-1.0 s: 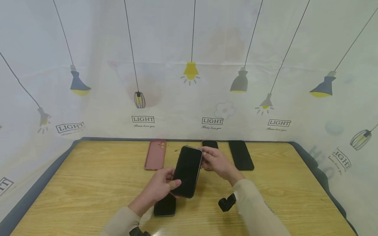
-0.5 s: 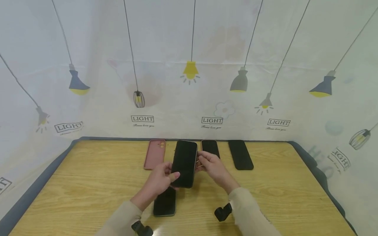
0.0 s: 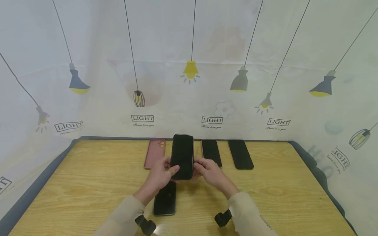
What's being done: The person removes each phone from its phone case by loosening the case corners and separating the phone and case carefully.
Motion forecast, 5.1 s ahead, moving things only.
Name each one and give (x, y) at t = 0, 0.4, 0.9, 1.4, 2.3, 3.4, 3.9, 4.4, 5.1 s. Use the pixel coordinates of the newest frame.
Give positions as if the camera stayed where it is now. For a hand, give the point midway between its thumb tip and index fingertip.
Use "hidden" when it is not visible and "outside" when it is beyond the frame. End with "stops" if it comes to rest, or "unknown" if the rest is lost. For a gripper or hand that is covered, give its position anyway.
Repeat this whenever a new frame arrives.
right hand: (192, 162) (191, 168) stops

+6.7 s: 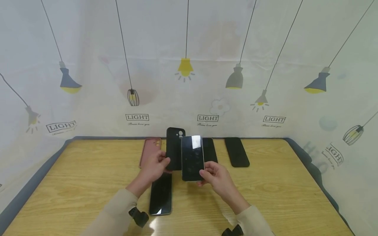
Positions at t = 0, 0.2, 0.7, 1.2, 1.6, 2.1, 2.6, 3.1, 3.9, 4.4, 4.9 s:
silver-edged smartphone: (193, 158) (195, 160) (196, 167) (196, 175) (195, 180) (194, 186) (194, 189) stops
black phone case: (175, 149) (175, 146) (176, 143) (177, 141) (178, 140) (178, 141) (179, 142) (179, 142) (177, 142) (177, 145) (177, 150)
left hand: (171, 156) (171, 153) (171, 149) (172, 146) (173, 146) (173, 147) (173, 147) (174, 146) (172, 147) (172, 149) (173, 152)
right hand: (200, 168) (202, 169) (202, 175) (203, 183) (202, 188) (201, 193) (201, 196) (202, 197) (204, 198) (204, 185) (206, 177)

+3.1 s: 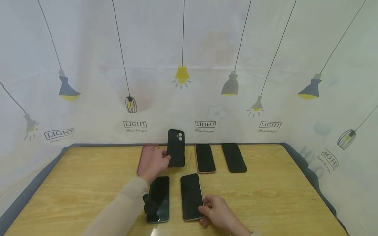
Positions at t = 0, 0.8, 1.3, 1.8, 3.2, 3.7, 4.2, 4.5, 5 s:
black phone case: (176, 148) (175, 149) (175, 152) (175, 156) stops
left hand: (171, 153) (169, 153) (169, 155) (170, 158) (170, 160) (175, 158) (179, 162) (181, 165) (182, 168)
right hand: (200, 204) (202, 205) (202, 191) (204, 183) (211, 179) (215, 173) (215, 166) (213, 166) (207, 166)

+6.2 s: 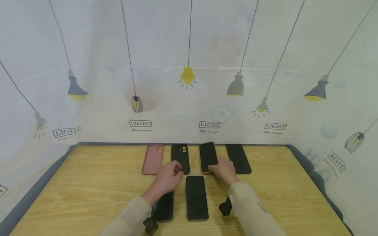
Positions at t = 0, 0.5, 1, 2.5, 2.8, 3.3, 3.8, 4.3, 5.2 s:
black smartphone: (209, 157) (208, 157) (204, 156) (196, 174) (197, 177) (199, 179) stops
pink phone case: (209, 158) (208, 158) (204, 157) (196, 175) (197, 177) (198, 179) stops
left hand: (183, 168) (182, 168) (185, 168) (191, 182) (192, 182) (194, 185) stops
right hand: (213, 166) (213, 163) (210, 164) (207, 157) (208, 155) (210, 156) (211, 157) (209, 157) (209, 160)

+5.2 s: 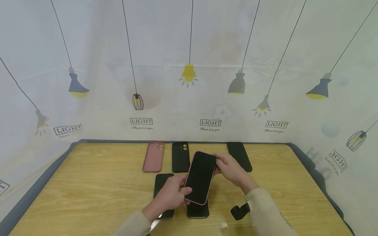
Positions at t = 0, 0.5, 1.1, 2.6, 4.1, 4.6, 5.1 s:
black smartphone: (200, 178) (198, 176) (193, 166) (191, 160) stops
pink phone case: (200, 178) (198, 176) (193, 167) (190, 160) stops
left hand: (193, 183) (192, 180) (188, 175) (188, 170) stops
right hand: (210, 158) (208, 156) (202, 163) (200, 172) (199, 170) (199, 167) (203, 173)

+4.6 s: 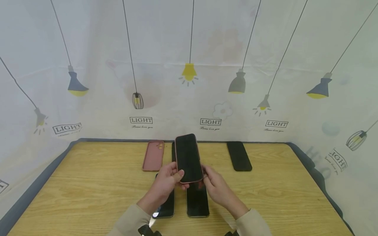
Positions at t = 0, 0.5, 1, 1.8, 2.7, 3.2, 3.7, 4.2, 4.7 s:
black smartphone: (189, 158) (190, 160) (192, 162) (198, 161) (208, 161) (214, 162) (222, 169) (226, 174) (225, 183)
pink phone case: (189, 159) (190, 160) (191, 163) (192, 162) (194, 160) (196, 157) (197, 153) (198, 150) (196, 147)
left hand: (186, 166) (187, 167) (188, 169) (193, 171) (195, 167) (194, 164) (192, 160) (192, 156) (191, 153)
right hand: (199, 167) (203, 172) (201, 175) (204, 172) (214, 173) (219, 175) (226, 179) (231, 184) (231, 193)

